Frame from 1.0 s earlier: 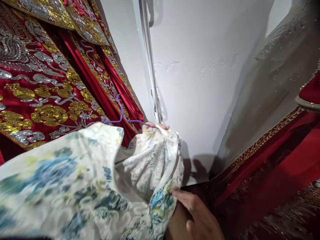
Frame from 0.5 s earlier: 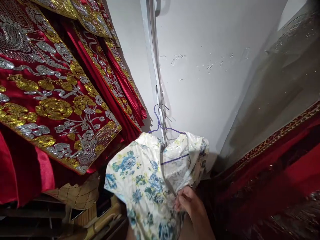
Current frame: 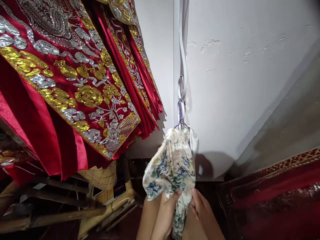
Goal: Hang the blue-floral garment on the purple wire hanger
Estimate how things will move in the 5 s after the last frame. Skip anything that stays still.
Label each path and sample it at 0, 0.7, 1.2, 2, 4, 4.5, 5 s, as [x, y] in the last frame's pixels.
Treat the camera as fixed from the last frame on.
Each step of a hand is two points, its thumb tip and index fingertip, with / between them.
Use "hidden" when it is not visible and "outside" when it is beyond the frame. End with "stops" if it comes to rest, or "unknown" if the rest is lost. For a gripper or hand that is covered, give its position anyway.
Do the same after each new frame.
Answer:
blue-floral white garment: [173, 168] [176, 165] [171, 160] [179, 164] [193, 210] [200, 208] [173, 177]
left hand: [179, 188]/[177, 180] [173, 186]/[172, 181] [181, 199]/[183, 202] [175, 145]/[177, 139] [177, 188]/[177, 174] [164, 200]/[162, 195] [144, 166]/[150, 166]
right hand: [191, 188]/[193, 204] [186, 195]/[192, 214] [177, 195]/[176, 208] [184, 140]/[182, 148] [179, 193]/[182, 194] [228, 220]/[233, 226] [195, 144]/[189, 138]

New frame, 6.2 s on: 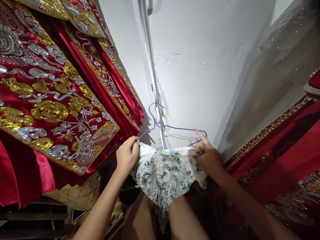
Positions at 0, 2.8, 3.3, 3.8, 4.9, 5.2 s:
blue-floral white garment: [166, 173] [153, 156] [153, 168] [147, 170] [151, 165] [152, 158]
purple wire hanger: [166, 135] [162, 120] [161, 128] stops
left hand: [137, 142]/[140, 142] [131, 168]/[146, 161] [162, 189]/[156, 179] [165, 200]/[161, 185] [169, 188]/[171, 193] [163, 177]/[165, 178]
right hand: [191, 150]/[189, 135] [190, 151]/[188, 134] [183, 174]/[180, 168] [167, 184]/[173, 192] [165, 149]/[166, 156] [162, 141]/[161, 146]

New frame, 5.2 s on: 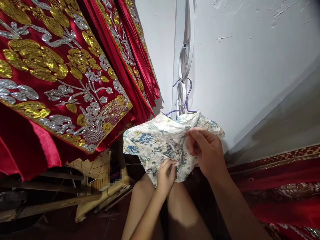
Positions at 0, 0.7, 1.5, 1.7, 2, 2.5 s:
blue-floral white garment: [167, 145] [174, 138] [186, 164] [180, 169] [194, 204] [201, 226]
left hand: [175, 166]/[177, 168] [161, 127]/[166, 126] [204, 177]/[208, 186] [225, 191]/[232, 196] [207, 174]/[212, 172] [202, 220]/[218, 196]
right hand: [190, 128]/[185, 136] [179, 143]/[180, 150] unknown

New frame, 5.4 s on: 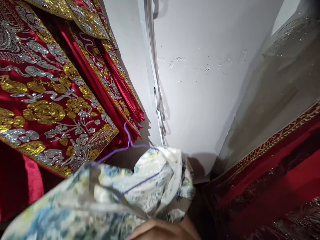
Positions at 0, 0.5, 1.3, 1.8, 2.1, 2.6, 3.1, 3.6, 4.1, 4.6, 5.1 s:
blue-floral white garment: hidden hidden [149, 178] [147, 176] [149, 171] [150, 169] [154, 165] [148, 168] [163, 187] [162, 220] [154, 202]

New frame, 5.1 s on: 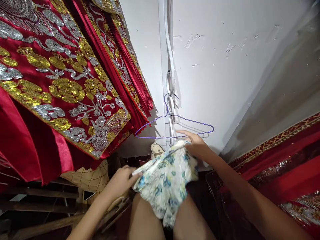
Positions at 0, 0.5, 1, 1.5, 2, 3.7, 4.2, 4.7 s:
blue-floral white garment: [166, 180] [165, 167] [176, 160] [182, 167] [174, 159] [162, 161] [158, 161] [156, 162]
purple wire hanger: [173, 125] [173, 125] [178, 125] [175, 119] stops
left hand: [144, 174]/[140, 179] [141, 139]/[144, 139] [145, 132]/[150, 131] [141, 125]/[139, 128] [145, 131]/[144, 134] [175, 185]/[167, 174] [179, 191]/[173, 178] [166, 184]/[160, 180]
right hand: [186, 147]/[176, 137] [186, 151]/[186, 153] [209, 142]/[208, 122] [204, 128]/[191, 142] unknown

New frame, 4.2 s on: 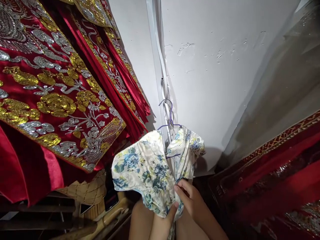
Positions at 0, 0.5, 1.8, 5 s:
blue-floral white garment: [156, 170] [154, 171] [162, 158] [180, 204]
left hand: [179, 203]/[173, 187] [165, 195]/[159, 190] [177, 181]/[179, 187] [163, 210]/[164, 204]
right hand: [175, 185]/[182, 195] [179, 186]/[184, 198] [174, 147]/[175, 158] [199, 192]/[194, 192]

